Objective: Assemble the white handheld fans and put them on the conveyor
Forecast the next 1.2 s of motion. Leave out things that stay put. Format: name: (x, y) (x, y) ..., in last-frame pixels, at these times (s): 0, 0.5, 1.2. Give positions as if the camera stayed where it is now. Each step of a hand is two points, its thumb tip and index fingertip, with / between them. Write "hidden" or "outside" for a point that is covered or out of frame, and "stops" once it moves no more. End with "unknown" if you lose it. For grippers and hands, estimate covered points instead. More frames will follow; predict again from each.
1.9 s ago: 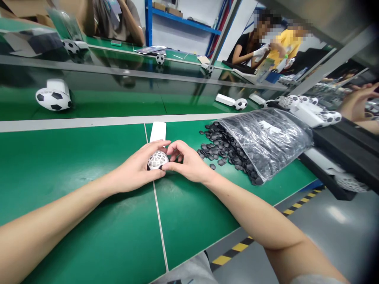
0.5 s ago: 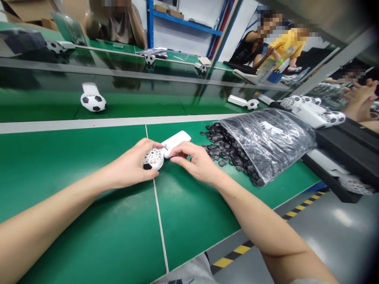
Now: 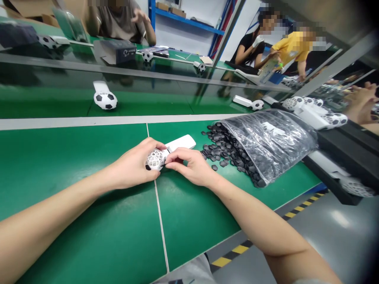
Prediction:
left hand: (158, 170)/(166, 152) (162, 166)/(166, 151) (143, 177)/(163, 143)
right hand: (168, 165)/(166, 167) (163, 164)/(170, 165) (173, 154)/(178, 155)

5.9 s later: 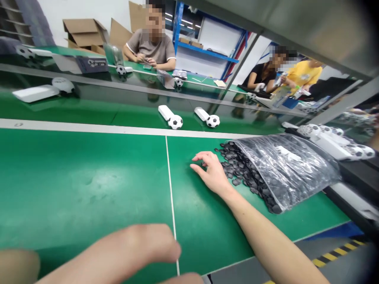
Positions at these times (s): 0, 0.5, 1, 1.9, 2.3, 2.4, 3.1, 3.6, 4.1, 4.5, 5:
white handheld fan with soccer-ball head: (45, 91) (45, 91) (45, 91) (84, 89) (103, 89) (116, 102) (170, 176) (177, 172) (178, 174) (175, 162) (172, 159)
right hand: (194, 166)/(194, 162) (201, 164)/(204, 157) (207, 163)/(203, 162) (196, 159)/(192, 161) (198, 157)/(192, 158) (199, 157)/(195, 159) (191, 175)/(191, 175) (187, 177)/(191, 167) (193, 167)/(191, 158) (216, 163)/(215, 162) (199, 166)/(194, 165)

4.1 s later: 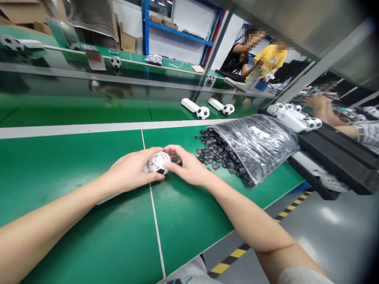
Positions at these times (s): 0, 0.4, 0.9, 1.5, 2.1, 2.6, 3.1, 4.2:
white handheld fan with soccer-ball head: (145, 171) (141, 158) (138, 156) (135, 155) (137, 155) (147, 154) (152, 153) (155, 152)
left hand: (163, 174)/(164, 151) (145, 164)/(166, 153) (144, 160)/(161, 150) (164, 178)/(160, 150) (163, 175)/(160, 155) (163, 181)/(165, 156) (160, 180)/(168, 158) (165, 180)/(164, 158)
right hand: (169, 159)/(167, 149) (195, 150)/(195, 150) (175, 157)/(169, 157) (161, 171)/(165, 170) (159, 168)/(162, 155) (192, 149)/(189, 150) (167, 171)/(167, 169) (189, 159)/(190, 157)

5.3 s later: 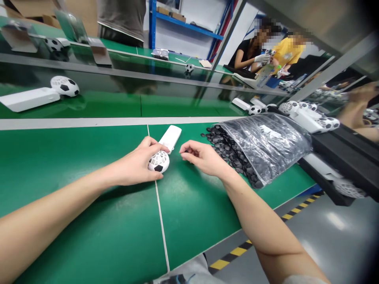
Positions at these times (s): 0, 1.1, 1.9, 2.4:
white handheld fan with soccer-ball head: (165, 149) (171, 152) (167, 153) (159, 96)
left hand: (162, 175)/(170, 153) (163, 168)/(166, 156) (154, 179)/(170, 151) (159, 111)/(154, 93)
right hand: (183, 156)/(180, 155) (165, 164)/(166, 166) (189, 138)/(190, 141) (184, 150)/(182, 142)

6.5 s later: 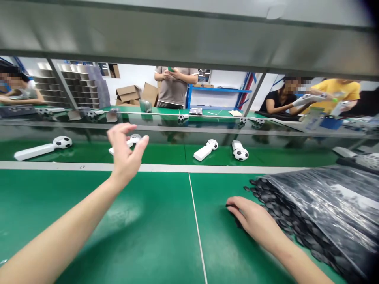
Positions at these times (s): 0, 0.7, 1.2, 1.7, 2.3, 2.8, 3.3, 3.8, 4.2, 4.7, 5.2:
white handheld fan with soccer-ball head: (127, 144) (151, 146) (195, 215) (194, 218) (194, 220) (194, 204) (193, 202) (192, 202) (192, 201) (192, 201) (197, 200)
left hand: (144, 142)/(136, 132) (152, 153)/(144, 151) (201, 230)/(200, 201) (219, 229)/(213, 200) (215, 226)/(211, 198) (198, 209)/(218, 202) (197, 208)/(217, 201) (211, 229)/(215, 199) (221, 229)/(213, 200) (220, 228)/(214, 200) (217, 231)/(211, 201)
right hand: (231, 206)/(226, 208) (233, 197)/(231, 199) (225, 223)/(224, 222) (215, 224)/(218, 209) (223, 212)/(222, 205) (238, 204)/(233, 206) (231, 209)/(225, 210) (226, 225)/(225, 225) (219, 224)/(223, 220) (219, 224)/(216, 205) (241, 202)/(242, 203)

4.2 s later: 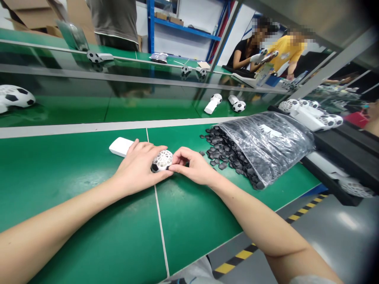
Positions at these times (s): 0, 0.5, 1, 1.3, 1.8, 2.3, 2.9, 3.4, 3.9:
white handheld fan with soccer-ball head: (142, 155) (142, 154) (148, 152) (158, 150) (161, 151) (162, 149) (162, 150) (169, 153) (171, 158)
left hand: (171, 172)/(167, 150) (170, 171)/(167, 150) (167, 175)/(165, 151) (166, 177)/(171, 154) (169, 180)/(174, 158) (167, 172)/(174, 154) (171, 177)/(168, 152) (164, 173)/(169, 157) (163, 176)/(167, 156)
right hand: (170, 168)/(174, 165) (169, 168)/(168, 153) (192, 146)/(193, 147) (187, 156)/(186, 158) (169, 172)/(168, 173) (167, 170)/(172, 162) (191, 151)/(194, 149) (205, 151)/(200, 151) (194, 146)/(188, 143)

